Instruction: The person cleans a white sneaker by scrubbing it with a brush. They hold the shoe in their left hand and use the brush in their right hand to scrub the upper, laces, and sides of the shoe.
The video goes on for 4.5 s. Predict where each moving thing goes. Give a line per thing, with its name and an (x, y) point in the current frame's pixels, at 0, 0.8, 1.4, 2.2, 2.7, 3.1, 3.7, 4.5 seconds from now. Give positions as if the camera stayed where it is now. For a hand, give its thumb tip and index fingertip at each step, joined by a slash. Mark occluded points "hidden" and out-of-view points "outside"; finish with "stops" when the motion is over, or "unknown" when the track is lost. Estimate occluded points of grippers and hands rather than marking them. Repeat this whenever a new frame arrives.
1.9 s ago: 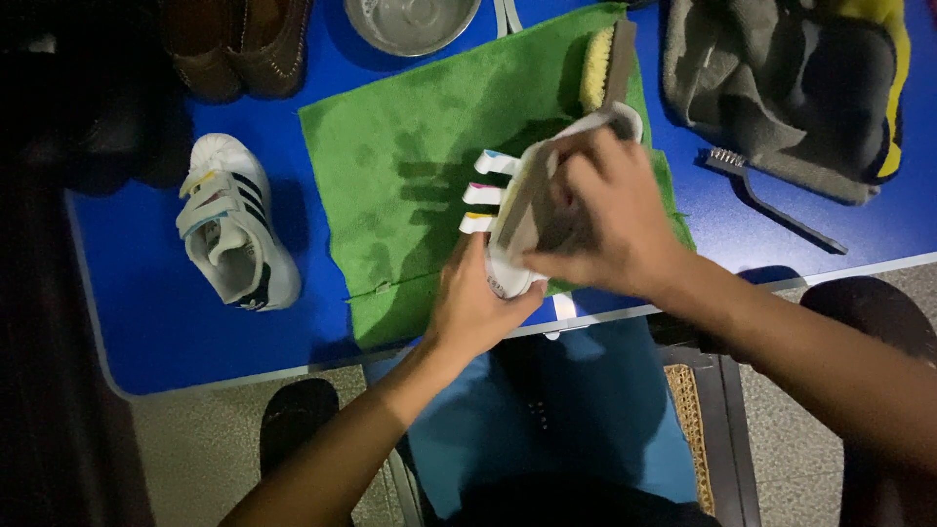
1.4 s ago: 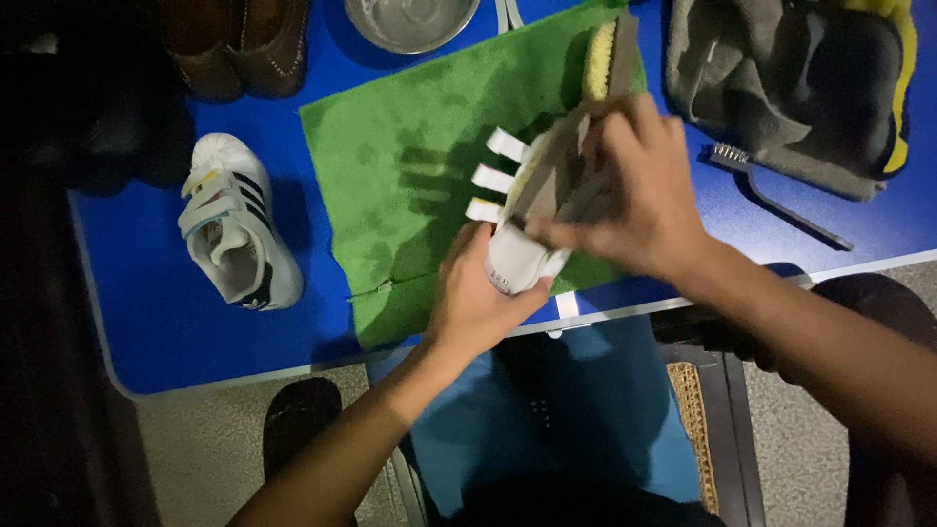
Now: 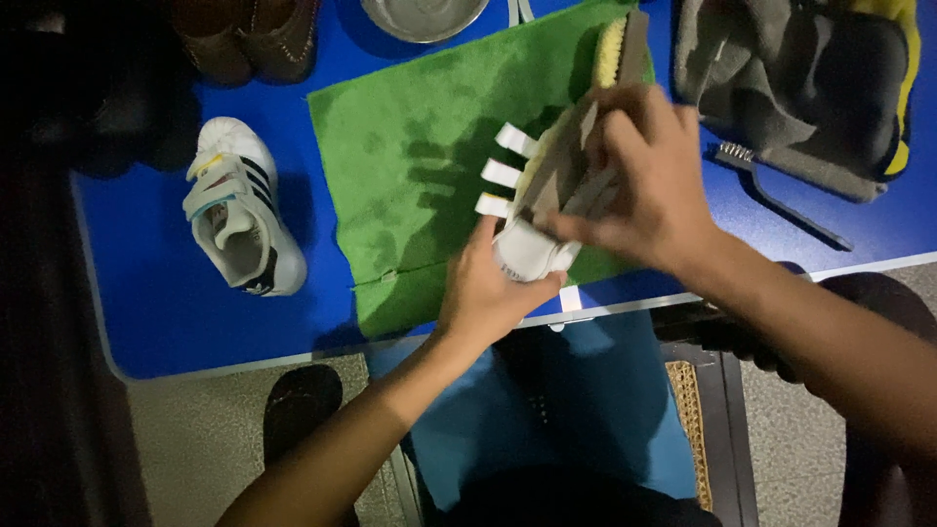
white sneaker with velcro straps: (556, 196) (561, 217) (556, 216) (557, 223) (562, 216) (556, 227) stops
wooden scrub brush with yellow bristles: (559, 164) (553, 164) (552, 175) (546, 180) (537, 216) (555, 190) stops
left hand: (561, 277)/(520, 209) (553, 275)/(534, 242) (550, 272)/(532, 235) (553, 278)/(538, 248) (559, 277)/(541, 244) (546, 289)/(533, 252) (542, 290)/(537, 260) (534, 281)/(508, 237)
right hand: (545, 227)/(602, 161) (542, 234)/(604, 155) (543, 241)/(597, 167) (539, 237)/(585, 183) (540, 274)/(570, 229) (545, 252)/(586, 204) (552, 242)/(599, 186) (548, 251)/(609, 202)

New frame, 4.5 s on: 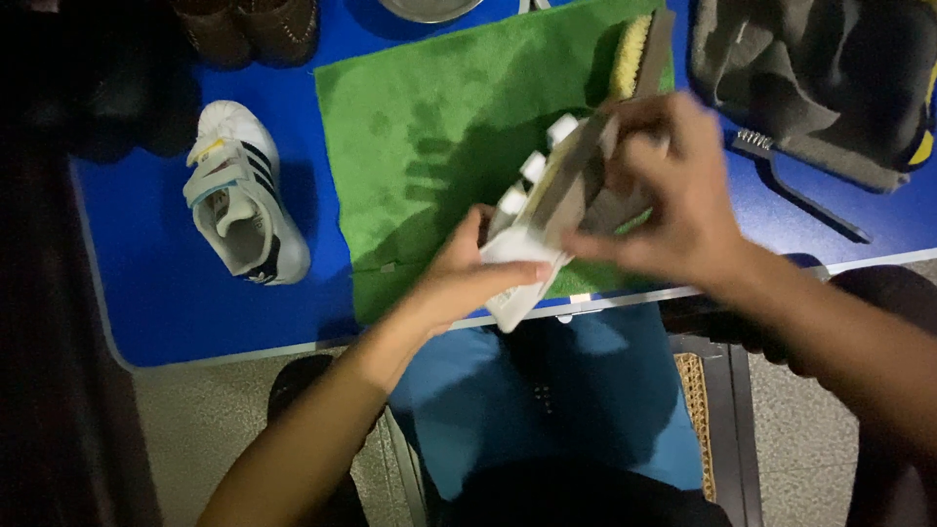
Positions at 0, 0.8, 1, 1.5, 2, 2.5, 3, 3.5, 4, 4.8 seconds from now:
white sneaker with velcro straps: (564, 212) (552, 192) (560, 189) (575, 202) (570, 208) (573, 203) (574, 200) (564, 190) (588, 187) (568, 208)
wooden scrub brush with yellow bristles: (571, 179) (558, 156) (556, 169) (558, 194) (579, 177) (566, 201) (561, 200) (578, 153) (601, 134) (575, 137)
left hand: (541, 272)/(515, 226) (530, 248)/(521, 214) (535, 251)/(525, 204) (547, 273)/(539, 223) (547, 264)/(545, 222) (544, 268)/(541, 217) (538, 262)/(535, 214) (539, 250)/(532, 213) (563, 255)/(549, 208) (550, 267)/(544, 228)
right hand: (559, 242)/(624, 191) (542, 215)/(604, 154) (544, 236)/(597, 164) (547, 252)/(610, 198) (557, 237)/(626, 170) (549, 264)/(605, 191) (554, 263)/(601, 191) (561, 223)/(610, 141) (580, 210)/(652, 132) (558, 209)/(621, 135)

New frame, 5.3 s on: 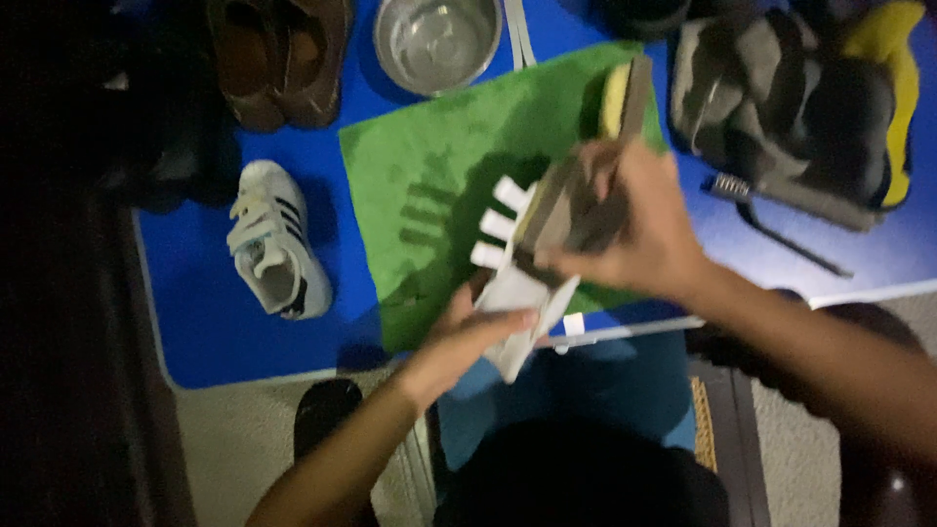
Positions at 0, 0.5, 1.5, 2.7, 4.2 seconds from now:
white sneaker with velcro straps: (548, 263) (544, 235) (532, 219) (548, 251) (554, 245)
wooden scrub brush with yellow bristles: (553, 214) (549, 196) (537, 180) (529, 224) (526, 242)
left hand: (529, 317)/(521, 274) (531, 287)/(526, 247) (527, 265)/(515, 241) (528, 301)/(525, 269) (533, 298)/(524, 249)
right hand: (543, 262)/(603, 198) (545, 247)/(595, 179) (528, 215)/(571, 155) (531, 284)/(573, 218) (520, 309)/(557, 228)

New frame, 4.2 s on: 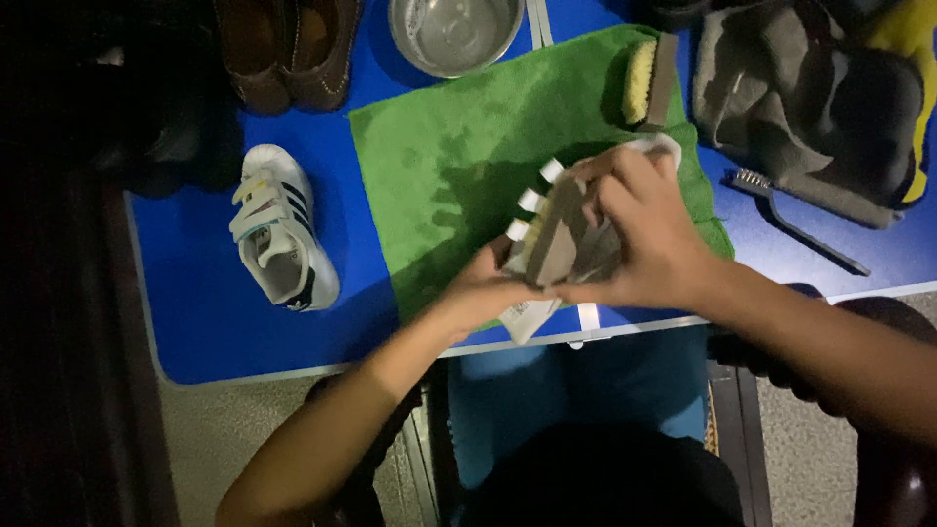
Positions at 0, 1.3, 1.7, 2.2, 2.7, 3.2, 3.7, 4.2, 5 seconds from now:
white sneaker with velcro straps: (577, 237) (584, 234) (579, 237) (566, 258) (560, 267) (567, 254) (557, 230) (561, 246) (567, 245)
wooden scrub brush with yellow bristles: (558, 231) (574, 197) (577, 184) (556, 226) (568, 219) (556, 238) (558, 201) (574, 211) (564, 215)
left hand: (556, 292)/(544, 241) (562, 287)/(555, 250) (558, 289)/(550, 255) (538, 315)/(542, 289) (531, 317)/(541, 285) (539, 311)/(542, 266) (542, 286)/(526, 266) (534, 303)/(535, 258) (534, 300)/(535, 267)
right hand: (550, 302)/(592, 217) (577, 259)/(614, 189) (577, 243)/(629, 178) (560, 292)/(599, 221) (560, 281)/(604, 208) (546, 300)/(594, 236) (540, 249)/(603, 206) (568, 267)/(622, 198) (553, 272)/(617, 214)

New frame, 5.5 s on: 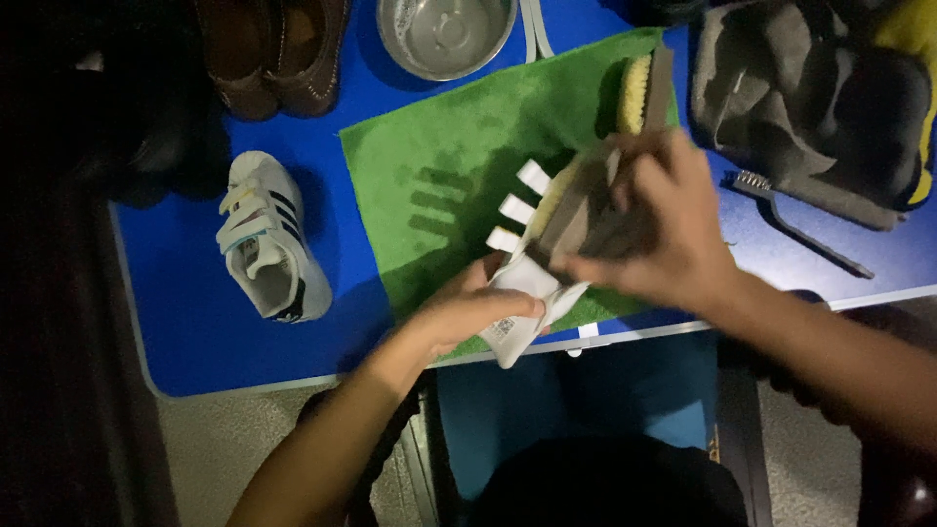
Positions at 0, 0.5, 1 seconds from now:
wooden scrub brush with yellow bristles: (571, 209) (578, 204) (562, 239)
right hand: (560, 277)/(619, 210) (570, 272)/(618, 204) (572, 298)/(617, 222)

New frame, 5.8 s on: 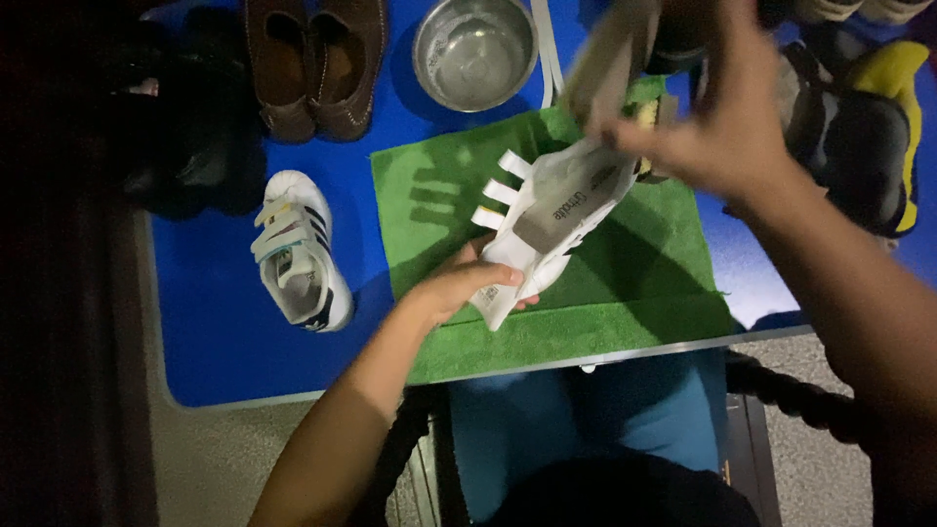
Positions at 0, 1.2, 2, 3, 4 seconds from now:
white sneaker with velcro straps: (556, 217) (569, 243) stops
wooden scrub brush with yellow bristles: hidden (563, 220) (557, 213) (572, 190) (554, 227)
left hand: (521, 282)/(532, 253) (567, 312)/(559, 272) (558, 306)/(550, 267) (569, 293)/(559, 269) (564, 302)/(549, 260)

